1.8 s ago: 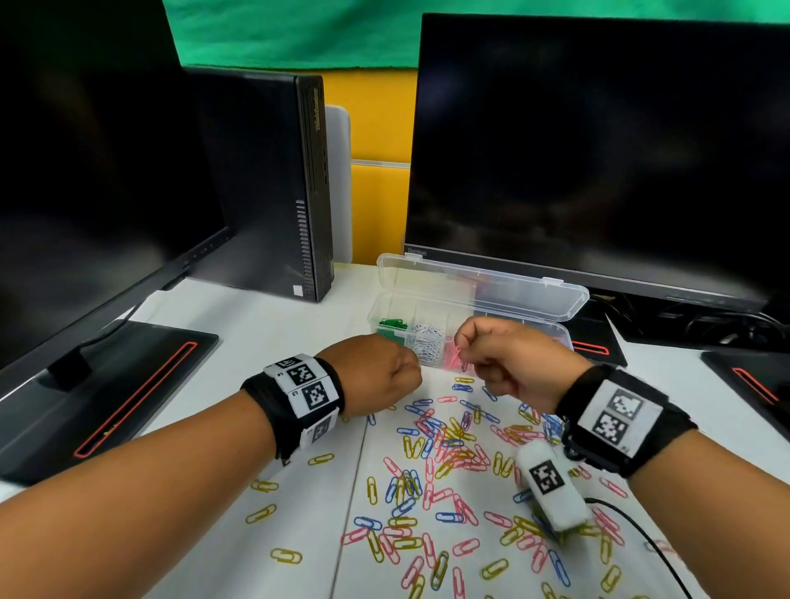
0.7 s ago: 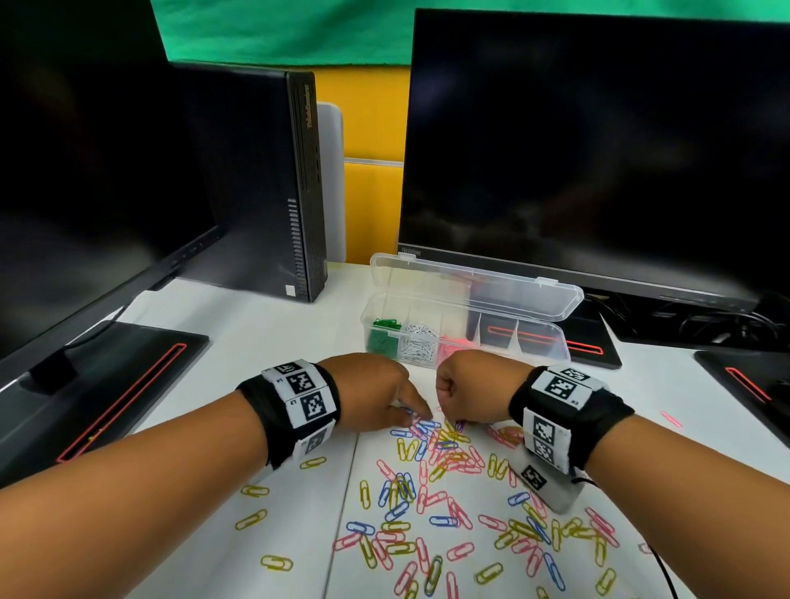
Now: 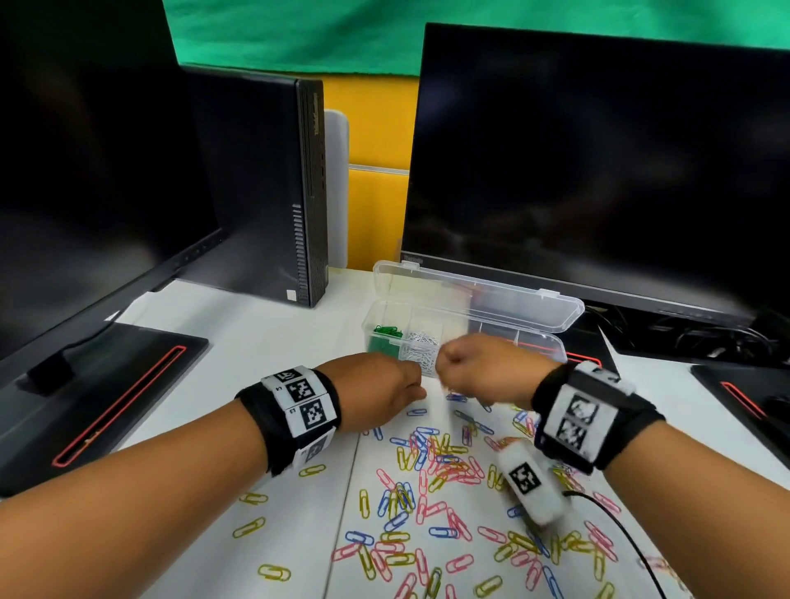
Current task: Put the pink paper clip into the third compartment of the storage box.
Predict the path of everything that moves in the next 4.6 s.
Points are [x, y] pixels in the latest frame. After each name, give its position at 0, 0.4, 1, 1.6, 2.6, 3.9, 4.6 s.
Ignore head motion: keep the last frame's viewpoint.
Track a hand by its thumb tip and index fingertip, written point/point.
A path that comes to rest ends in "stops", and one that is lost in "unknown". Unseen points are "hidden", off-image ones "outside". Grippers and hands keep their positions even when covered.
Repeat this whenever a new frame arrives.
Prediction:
bunch of pink paper clips: hidden [469, 336] [461, 350] [575, 365] hidden hidden hidden
left hand: [415, 392]/[406, 394] [405, 391]/[416, 392] [459, 377]/[466, 377] [499, 313]/[502, 324] [419, 410]/[436, 418] [417, 435]/[417, 440] [423, 447]/[426, 446]
right hand: [441, 377]/[449, 383] [476, 320]/[471, 322] [464, 330]/[467, 332] [583, 347]/[571, 345] [481, 408]/[467, 412] [462, 469]/[473, 462] [503, 423]/[487, 409]

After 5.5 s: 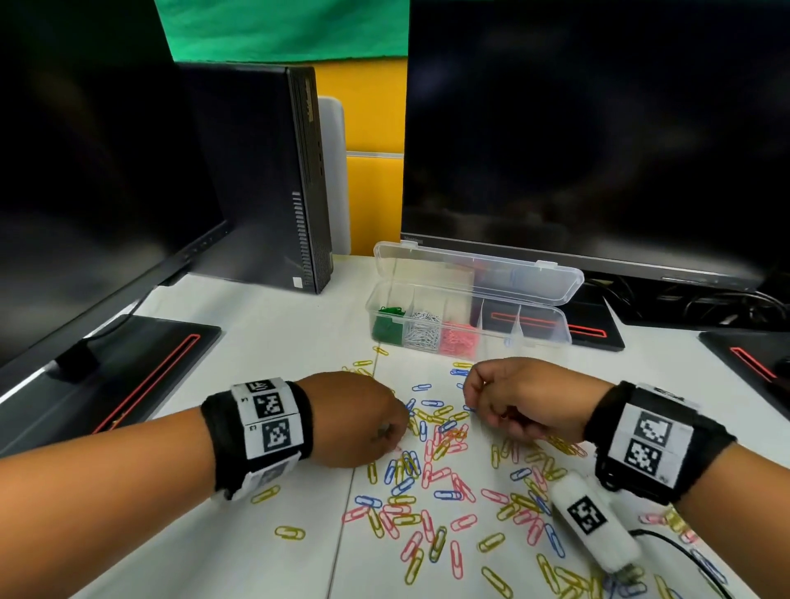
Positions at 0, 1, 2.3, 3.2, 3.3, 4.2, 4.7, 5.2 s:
left hand: [392, 442]/[385, 441] [429, 442]/[415, 440] [430, 393]/[438, 409] [461, 286]/[483, 282] [466, 306]/[474, 309] [424, 451]/[421, 450] [397, 413]/[402, 412] [372, 509]/[356, 489]
right hand: [486, 415]/[468, 411] [492, 329]/[496, 328] [490, 405]/[481, 411] [462, 437]/[465, 440] [466, 443]/[471, 442] [440, 439]/[443, 404] [450, 433]/[443, 440] [452, 379]/[470, 394]

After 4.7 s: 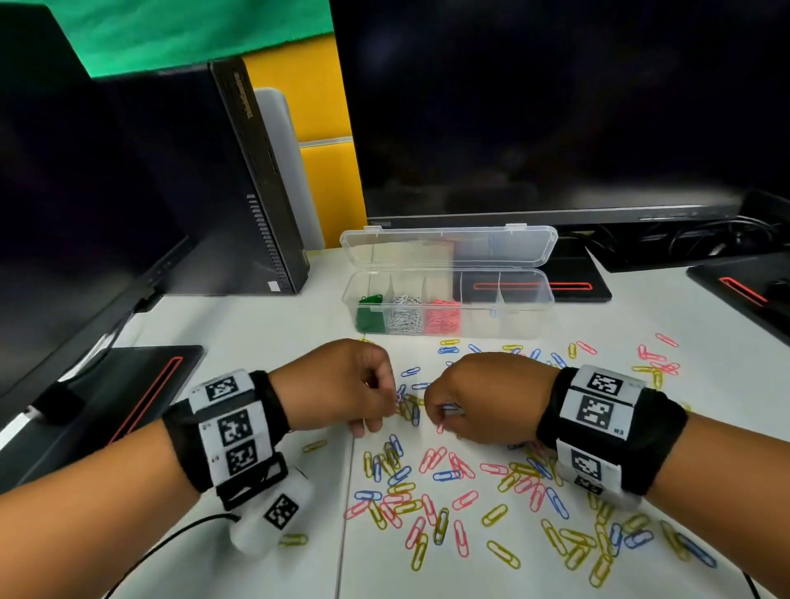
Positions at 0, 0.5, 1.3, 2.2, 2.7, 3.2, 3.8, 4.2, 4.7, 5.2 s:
bunch of pink paper clips: hidden hidden hidden [393, 489] [358, 430] [423, 282] [431, 278] hidden hidden hidden
yellow paper clip: hidden hidden hidden hidden hidden hidden hidden [434, 263] [445, 273] [457, 283]
left hand: [384, 404]/[388, 402] [370, 503]/[354, 485] [377, 459]/[381, 463] [393, 484]/[386, 492] [366, 433]/[379, 412] [425, 269]/[426, 269] [434, 268]/[427, 270] [438, 251]/[433, 259] [390, 261]/[389, 261] [442, 269]/[446, 269]
right hand: [440, 413]/[436, 422] [428, 361]/[445, 375] [435, 432]/[443, 433] [453, 447]/[465, 443] [460, 412]/[473, 423] [445, 268]/[444, 274] [451, 277]/[424, 267] [464, 279]/[423, 263] [442, 272]/[432, 268] [471, 282]/[473, 279]

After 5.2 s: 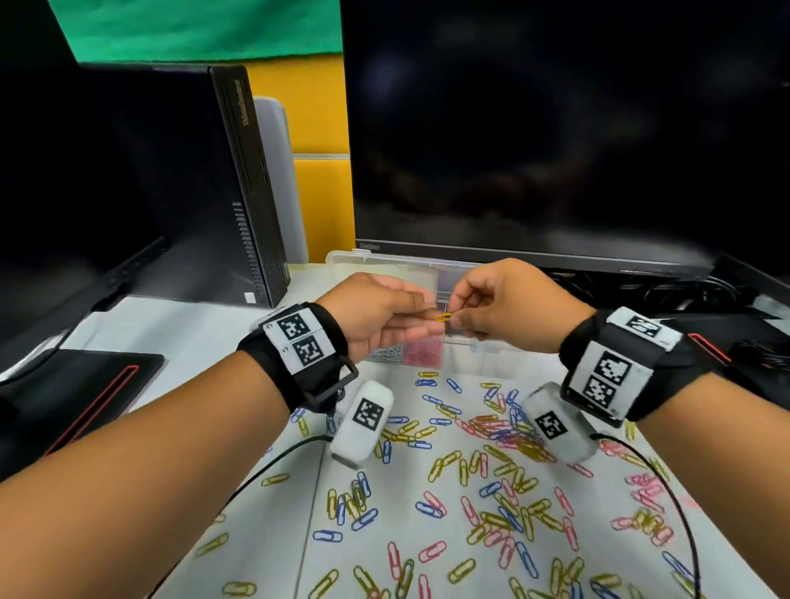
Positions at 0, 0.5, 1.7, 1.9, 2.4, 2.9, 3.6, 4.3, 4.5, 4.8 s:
yellow paper clip: [442, 316] hidden [509, 362] stops
left hand: [428, 302]/[432, 302] [359, 504]/[365, 498] [381, 598]/[383, 563] [376, 587]/[381, 581] [358, 521]/[368, 515] [355, 555]/[348, 558] [406, 515]/[405, 507] [429, 525]/[426, 515] [435, 535]/[425, 520] [433, 548]/[437, 526]
right hand: [456, 318]/[459, 315] [468, 456]/[443, 453] [406, 575]/[407, 566] [413, 539]/[415, 545] [418, 498]/[390, 505] [388, 552]/[369, 551] [444, 527]/[464, 528] [508, 531]/[504, 531] [495, 537]/[473, 529] [505, 540]/[504, 550]

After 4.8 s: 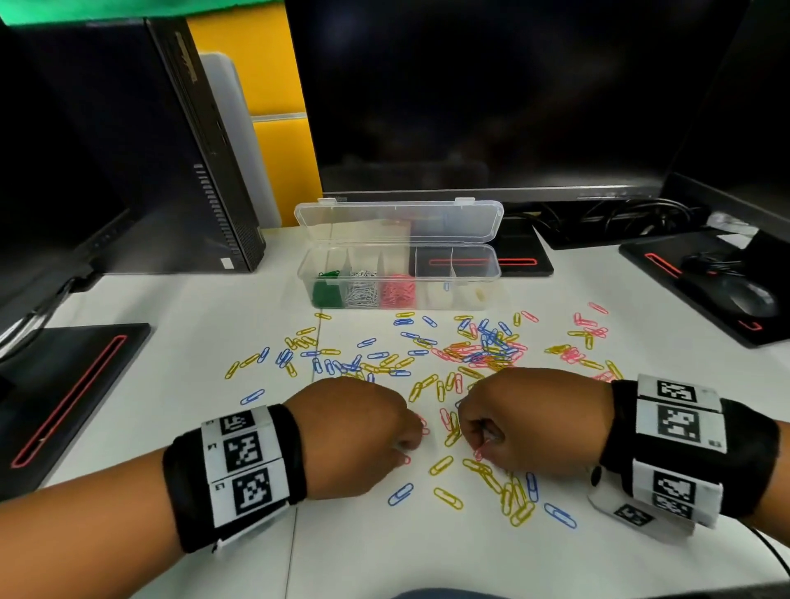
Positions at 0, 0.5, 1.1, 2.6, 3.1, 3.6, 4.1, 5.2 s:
bunch of pink paper clips: hidden [505, 413] hidden hidden [505, 305] hidden hidden hidden
left hand: [414, 450]/[419, 435] [392, 445]/[411, 432] [411, 393]/[406, 405] [390, 368]/[384, 381] [413, 381]/[418, 388] [408, 394]/[400, 391] [394, 225]/[395, 235] [452, 409]/[451, 416]
right hand: [476, 436]/[475, 443] [494, 430]/[503, 425] [484, 387]/[492, 395] [477, 405]/[490, 401] [505, 305]/[489, 300] [457, 375]/[453, 380] [425, 255]/[421, 255] [519, 406]/[516, 393]

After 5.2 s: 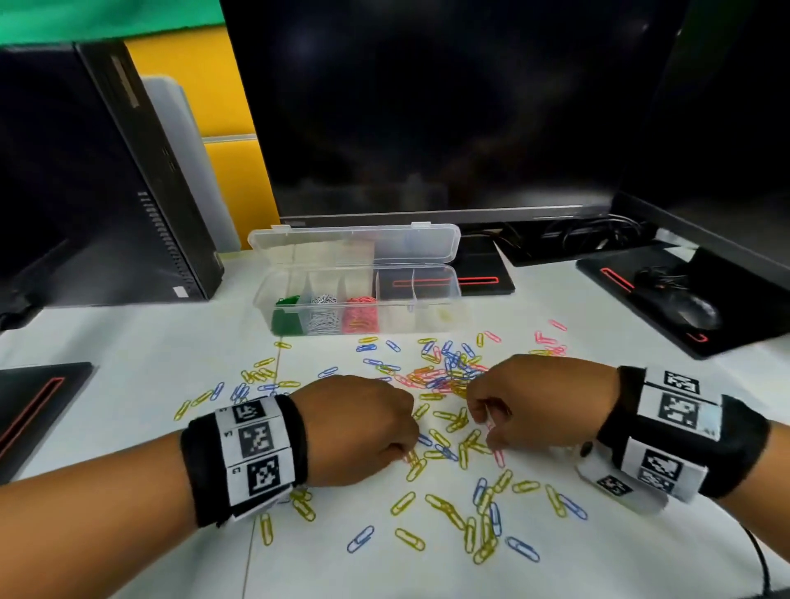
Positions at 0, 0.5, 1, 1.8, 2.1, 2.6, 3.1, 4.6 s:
left hand: [414, 443]/[413, 448] [421, 396]/[429, 411] [514, 439]/[494, 428] [501, 361]/[530, 369] [555, 433]/[533, 423] [502, 339]/[493, 359] [508, 389]/[510, 388] [320, 304]/[314, 318]
right hand: [482, 434]/[479, 420] [494, 419]/[479, 419] [588, 426]/[594, 432] [648, 350]/[619, 334] [576, 394]/[569, 394] [583, 350]/[592, 349] [565, 399]/[569, 399] [349, 284]/[335, 286]

